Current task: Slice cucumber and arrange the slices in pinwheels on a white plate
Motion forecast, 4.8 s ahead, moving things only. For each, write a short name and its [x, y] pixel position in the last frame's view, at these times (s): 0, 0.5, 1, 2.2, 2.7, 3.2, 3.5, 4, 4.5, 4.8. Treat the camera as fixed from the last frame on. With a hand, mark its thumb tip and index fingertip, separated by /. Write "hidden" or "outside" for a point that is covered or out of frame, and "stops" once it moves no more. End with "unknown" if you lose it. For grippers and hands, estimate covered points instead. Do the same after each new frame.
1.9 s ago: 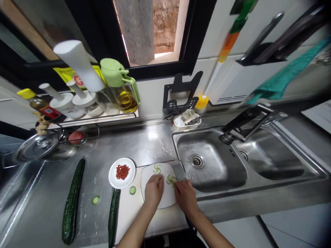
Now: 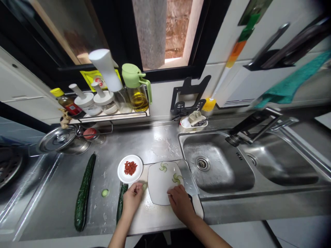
thin cucumber slice: [145, 186] [160, 191] [163, 192] [168, 193] stops
thin cucumber slice: hidden hidden hidden hidden hidden hidden hidden [139, 186] [140, 186] [149, 188]
left hand: [144, 187]/[144, 187] [161, 188]/[161, 190] [163, 186]/[165, 191] [165, 191]/[169, 194] [164, 192]/[168, 191] [165, 192]/[169, 194] [153, 186]/[154, 184] [139, 187]/[138, 185] [140, 186]/[140, 188] [150, 188]/[149, 188]
right hand: [173, 195]/[169, 196] [165, 190]/[164, 193] [169, 191]/[167, 193] [173, 197]/[172, 200] [173, 197]/[171, 200] [173, 198]/[171, 201] [173, 198]/[172, 201] [174, 199]/[172, 202] [174, 199]/[172, 202] [170, 196]/[168, 197]

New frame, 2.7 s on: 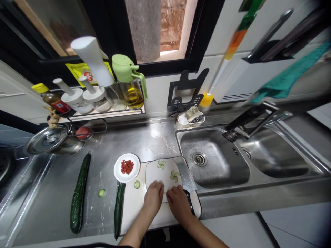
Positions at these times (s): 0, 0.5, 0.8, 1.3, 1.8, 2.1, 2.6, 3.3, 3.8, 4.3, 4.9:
thin cucumber slice: hidden hidden hidden [137, 184] [138, 185] [146, 186] [159, 189] [162, 189] [164, 192] stops
left hand: [162, 189]/[166, 188] [163, 189]/[167, 191] [150, 185]/[152, 182] [137, 186]/[136, 183] [138, 185]/[138, 186] [147, 186]/[147, 186] [159, 186]/[159, 188] [162, 191]/[161, 189] [163, 195]/[164, 197] [163, 196]/[165, 198] [162, 198]/[165, 194]
right hand: [171, 194]/[169, 198] [171, 195]/[169, 198] [171, 195]/[170, 198] [172, 196]/[170, 199] [172, 197]/[171, 199] [168, 193]/[166, 195] [164, 189]/[163, 190] [169, 187]/[168, 190] stops

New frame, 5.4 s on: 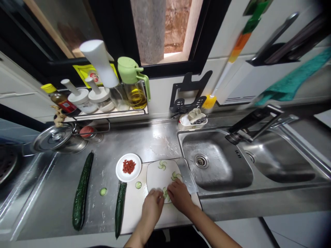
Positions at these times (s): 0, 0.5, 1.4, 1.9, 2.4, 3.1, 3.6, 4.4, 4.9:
thin cucumber slice: [138, 185] [138, 185] [147, 186] [155, 188] [156, 188] [151, 181] stops
left hand: [162, 196]/[165, 197] [138, 187]/[136, 183] [148, 186]/[146, 186] [156, 185]/[155, 187] [156, 187]/[157, 184] [149, 182]/[151, 183] [148, 182]/[149, 179] [140, 184]/[141, 183] [138, 187]/[137, 184]
right hand: [170, 190]/[171, 193] [173, 192]/[172, 195] [165, 188]/[164, 190] [160, 186]/[158, 187] [161, 186]/[158, 187] [158, 178]/[156, 179] [156, 177]/[156, 180] [158, 178]/[158, 180] [165, 189]/[163, 192]

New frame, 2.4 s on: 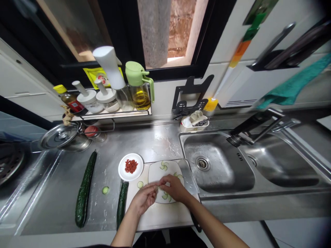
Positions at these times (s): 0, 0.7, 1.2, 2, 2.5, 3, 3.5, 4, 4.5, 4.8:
thin cucumber slice: [158, 187] [153, 180] stops
thin cucumber slice: [140, 185] hidden hidden hidden [140, 184] [142, 184] [151, 188] [155, 189] [154, 182] [154, 182]
left hand: [158, 187]/[158, 184] [151, 182]/[153, 183] [150, 182]/[151, 179] [142, 183]/[142, 182] [140, 186]/[139, 184] [142, 184]/[142, 184] [152, 187]/[152, 188] [155, 188]/[155, 184] [153, 179]/[154, 179] [153, 178]/[155, 178]
right hand: [163, 186]/[160, 187] [159, 178]/[157, 180] [157, 177]/[157, 180] [160, 178]/[159, 180] [166, 189]/[165, 192] [163, 190]/[161, 192] [156, 188]/[154, 190] [161, 193]/[159, 193] [160, 185]/[156, 187] [160, 183]/[157, 186]

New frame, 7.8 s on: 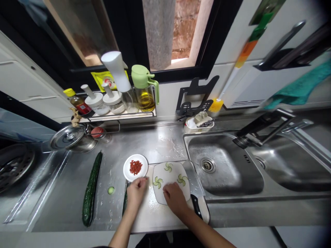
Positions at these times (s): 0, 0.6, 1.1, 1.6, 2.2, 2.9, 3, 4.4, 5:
red goji berry: [147, 179] [159, 182] stops
red goji berry: hidden hidden hidden hidden hidden [130, 174] [130, 174] [170, 168] [170, 167]
left hand: [146, 180]/[147, 180] [158, 183]/[160, 184] [157, 184]/[160, 183] [156, 185]/[158, 183] [133, 173]/[133, 170] [133, 174]/[133, 174] [132, 174]/[133, 174] [170, 168]/[172, 167] [168, 169]/[170, 166]
right hand: [168, 191]/[166, 194] [165, 187]/[160, 181] [164, 187]/[159, 184] [165, 186]/[161, 182] [167, 188]/[163, 187] [167, 188]/[164, 188] [167, 188]/[164, 188] [175, 173]/[171, 168] [175, 174]/[171, 169]

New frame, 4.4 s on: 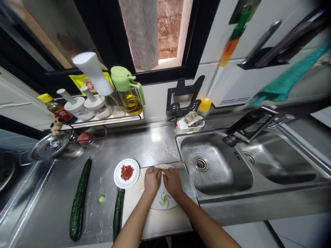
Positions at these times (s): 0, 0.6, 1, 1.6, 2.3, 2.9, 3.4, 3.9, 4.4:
red goji berry: hidden hidden hidden hidden [139, 178] [176, 184] [175, 182] stops
left hand: [161, 171]/[163, 170] [159, 172]/[161, 169] [138, 176]/[138, 174] [128, 174]/[128, 175] [138, 181]/[140, 180] [174, 184]/[176, 184] [175, 183]/[177, 184] [174, 184]/[177, 185] [170, 185]/[173, 185]
right hand: [167, 176]/[163, 171] [167, 176]/[163, 171] [167, 181]/[163, 178] [165, 188]/[161, 187] [174, 190]/[170, 188] [183, 189]/[178, 186] [181, 187]/[176, 182] stops

